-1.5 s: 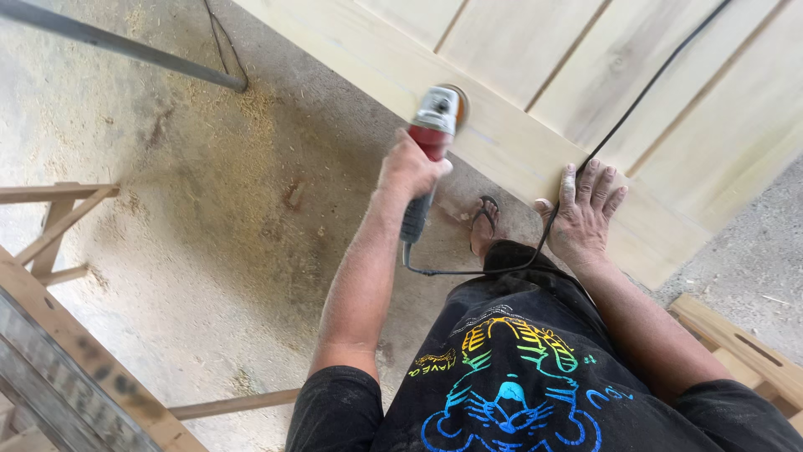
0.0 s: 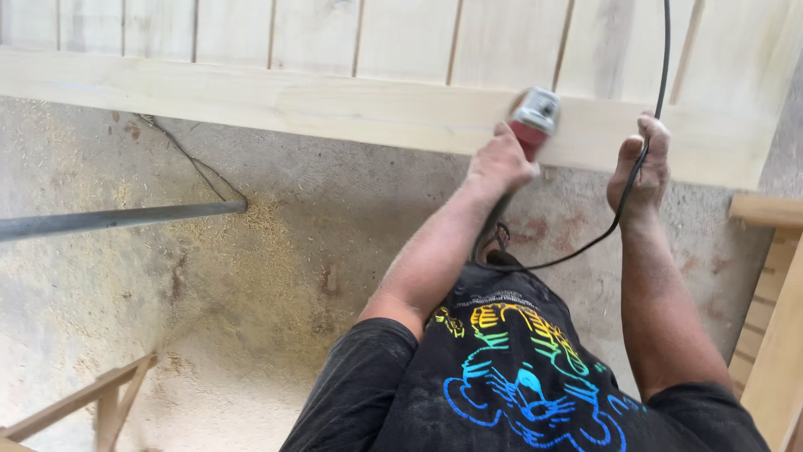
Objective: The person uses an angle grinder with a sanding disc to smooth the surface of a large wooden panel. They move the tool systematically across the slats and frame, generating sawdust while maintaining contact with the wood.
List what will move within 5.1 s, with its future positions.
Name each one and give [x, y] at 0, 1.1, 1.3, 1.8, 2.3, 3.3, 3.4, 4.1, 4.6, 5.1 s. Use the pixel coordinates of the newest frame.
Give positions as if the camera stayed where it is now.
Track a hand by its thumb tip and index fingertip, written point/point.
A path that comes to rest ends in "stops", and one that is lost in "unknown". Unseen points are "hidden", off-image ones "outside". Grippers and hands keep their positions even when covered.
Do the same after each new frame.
red and grey angle grinder: [523, 141] [122, 87] [100, 82] [224, 94] [403, 131] [230, 144] [199, 140] [63, 91] [193, 122] [99, 88]
black power cord: [637, 163] [342, 108] [326, 112] [399, 123] [535, 209] [353, 147] [329, 138] [253, 109] [296, 125] [239, 99]
left hand: [534, 170]/[503, 136] [137, 90]/[113, 90] [114, 84]/[95, 89] [234, 112]/[215, 100] [408, 154]/[391, 124] [243, 161]/[212, 141] [210, 154]/[185, 138] [79, 96]/[69, 91] [198, 144]/[183, 120] [109, 109]/[94, 94]
right hand: [635, 141]/[644, 125] [320, 126]/[342, 94] [306, 133]/[329, 101] [376, 130]/[398, 108] [523, 183]/[544, 174] [332, 141]/[357, 111] [310, 133]/[332, 103] [234, 111]/[256, 82] [282, 114]/[301, 91] [224, 97]/[244, 71]

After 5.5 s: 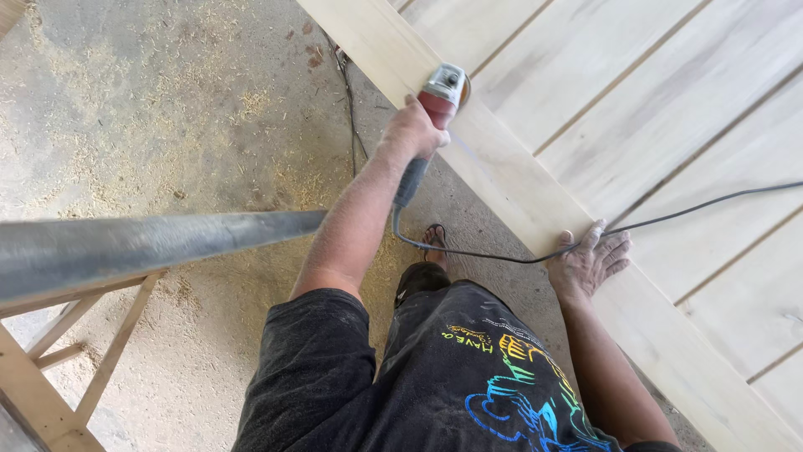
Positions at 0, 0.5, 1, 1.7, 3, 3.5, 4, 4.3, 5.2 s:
red and grey angle grinder: [433, 116] [337, 21] [352, 10] [511, 184] outside [311, 39] [420, 146] [465, 191] outside
black power cord: [585, 242] [506, 164] [513, 156] [594, 239] [417, 59] [455, 123] [534, 219] [552, 236] [419, 79]
left hand: [439, 142]/[414, 107] [352, 44]/[322, 23] [368, 25]/outside [503, 219]/[488, 173] outside [329, 58]/[299, 36] [428, 172]/[401, 142] [456, 221]/[437, 179] outside
right hand: [566, 233]/[604, 222] [487, 157]/[523, 137] [489, 152]/[525, 135] [574, 234]/[609, 222] [394, 58]/[411, 30] [430, 128]/[443, 95] [506, 226]/[524, 196] [521, 240]/[547, 212] [390, 89]/[407, 55]

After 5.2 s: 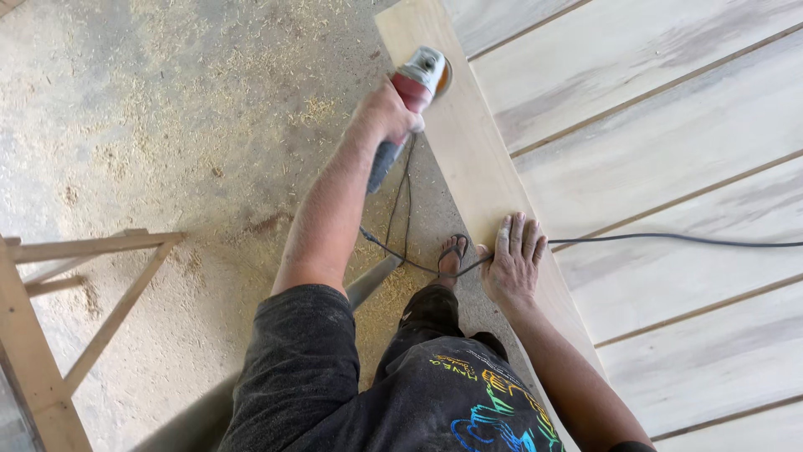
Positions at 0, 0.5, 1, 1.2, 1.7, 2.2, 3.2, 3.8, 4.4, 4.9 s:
red and grey angle grinder: [409, 98] [406, 55] [496, 259] [528, 339] outside outside [509, 314] outside outside outside
black power cord: [514, 249] [529, 225] [599, 408] outside outside outside outside outside outside outside
left hand: [416, 131]/[394, 94] [419, 79]/[402, 53] [504, 284]/[486, 239] [534, 367]/[518, 317] outside outside [525, 333]/[511, 306] outside outside outside
right hand: [482, 245]/[510, 217] [495, 221]/[528, 196] [566, 394]/[599, 375] outside outside outside outside/[613, 430] outside outside outside

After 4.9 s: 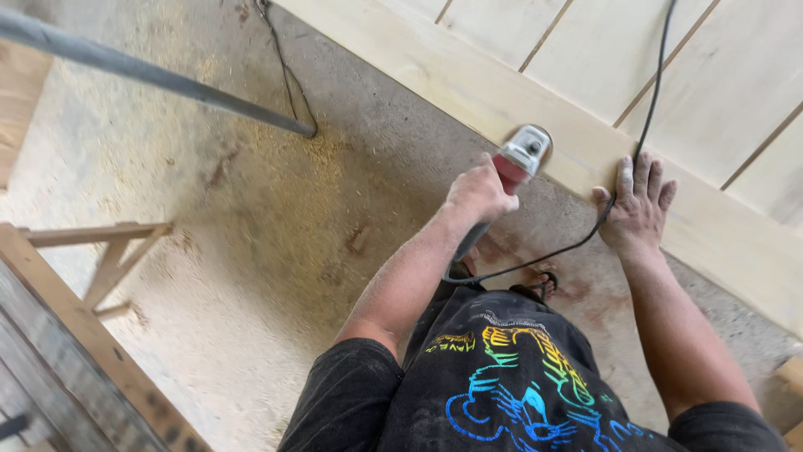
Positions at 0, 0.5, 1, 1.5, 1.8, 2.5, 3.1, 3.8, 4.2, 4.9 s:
red and grey angle grinder: [509, 173] [433, 115] [365, 54] [343, 11] [414, 48] [609, 178] [587, 198] [399, 94] [376, 83] [343, 46]
black power cord: [617, 192] [596, 164] [522, 102] [518, 90] [576, 114] [754, 208] [712, 213] [560, 137] [535, 124] [536, 122]
left hand: [508, 206]/[488, 171] [445, 136]/[416, 112] [380, 67]/[353, 53] [360, 18]/[329, 12] [431, 61]/[398, 46] [619, 208]/[577, 174] [599, 234]/[560, 203] [417, 113]/[384, 98] [395, 102]/[363, 90] [363, 59]/[335, 48]
right hand: [598, 190]/[628, 161] [567, 172]/[600, 142] [499, 118]/[523, 87] [498, 112]/[517, 80] [556, 131]/[577, 97] [731, 222]/[754, 190] [687, 227]/[706, 189] [533, 163]/[541, 128] [510, 151]/[518, 117] [509, 149]/[516, 115]

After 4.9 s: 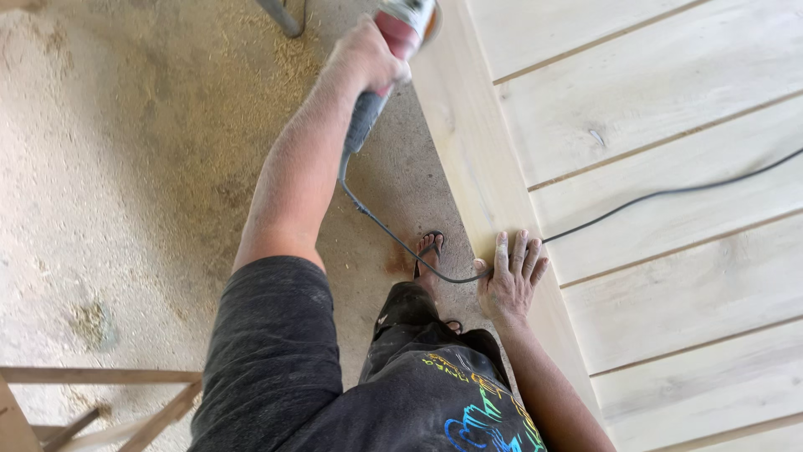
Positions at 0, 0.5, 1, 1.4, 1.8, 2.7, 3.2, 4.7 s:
red and grey angle grinder: [391, 48] [465, 177] [541, 394] outside outside [460, 382] [387, 225] outside
black power cord: [514, 255] [576, 340] outside outside outside outside [649, 338] outside
left hand: [405, 83]/[382, 38] [476, 204]/[456, 163] [540, 423]/[526, 371] outside outside [475, 387]/[479, 357] [415, 181]/[442, 171] outside
right hand: [478, 261]/[504, 234] [544, 340]/[574, 319] outside outside outside outside [657, 334]/[702, 337] outside

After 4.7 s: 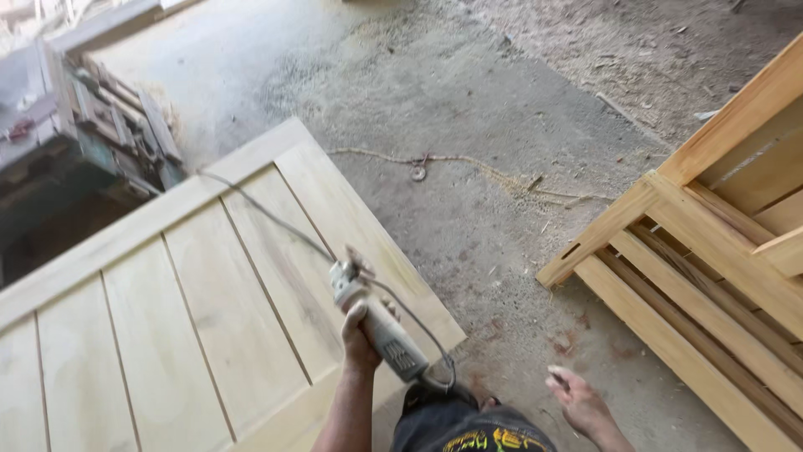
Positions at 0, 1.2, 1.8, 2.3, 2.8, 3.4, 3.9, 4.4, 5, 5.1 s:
red and grey angle grinder: [374, 319] [347, 94] [242, 94] [190, 88] [154, 101] [150, 172] [151, 203] [103, 186] outside [19, 256]
black power cord: [301, 239] [342, 52] [296, 84] [200, 89] [162, 102] [142, 160] [131, 201] [140, 200] [49, 213] [37, 224]
left hand: [363, 306]/[373, 291] [327, 88]/[324, 84] [226, 98]/[229, 96] [179, 95]/[176, 98] [147, 98]/[148, 113] [144, 168]/[146, 177] [144, 196]/[152, 204] [94, 181]/[108, 191] outside [5, 262]/[12, 270]
right hand: [547, 380]/[549, 366] [410, 106]/[381, 88] [290, 75]/[299, 95] [219, 78]/[221, 99] [198, 86]/[179, 105] [129, 171]/[137, 175] [110, 191]/[118, 194] [147, 188]/[153, 197] [0, 201]/[18, 200] outside

